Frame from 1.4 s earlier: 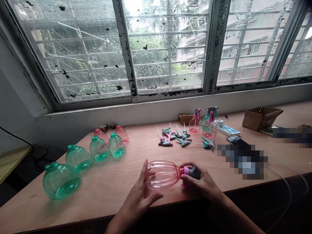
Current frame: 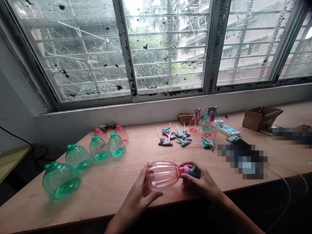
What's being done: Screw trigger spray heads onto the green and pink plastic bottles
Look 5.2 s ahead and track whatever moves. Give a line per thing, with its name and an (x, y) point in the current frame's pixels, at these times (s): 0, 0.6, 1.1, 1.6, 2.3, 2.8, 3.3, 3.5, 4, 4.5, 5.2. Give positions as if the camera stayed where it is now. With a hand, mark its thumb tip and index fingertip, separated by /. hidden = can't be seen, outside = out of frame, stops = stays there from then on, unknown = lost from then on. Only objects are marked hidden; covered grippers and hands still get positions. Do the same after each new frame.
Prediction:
left hand: (160, 191)/(149, 162) (158, 187)/(148, 160) (159, 188)/(149, 160) (159, 188)/(149, 160) (156, 186)/(147, 160) (158, 186)/(148, 159) (159, 187)/(150, 159) (158, 187)/(149, 159) (156, 186)/(146, 159) (156, 185)/(149, 160) (154, 182)/(150, 161)

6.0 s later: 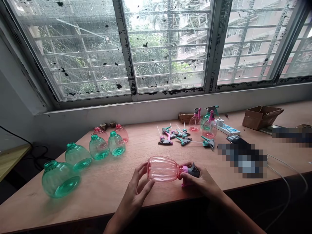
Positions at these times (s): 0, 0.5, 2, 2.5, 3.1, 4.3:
pink plastic bottle: (164, 169) (164, 170) (164, 170) (164, 171) (164, 171) (154, 177)
left hand: (152, 179)/(149, 163) (151, 178)/(148, 160) (153, 181)/(150, 162) (155, 182)/(150, 161) (156, 183)/(151, 160) (134, 173)/(142, 161)
right hand: (180, 174)/(180, 172) (181, 175)/(181, 172) (181, 176)/(181, 174) (180, 175)/(181, 174) (182, 174)/(181, 173) (188, 173)/(187, 168)

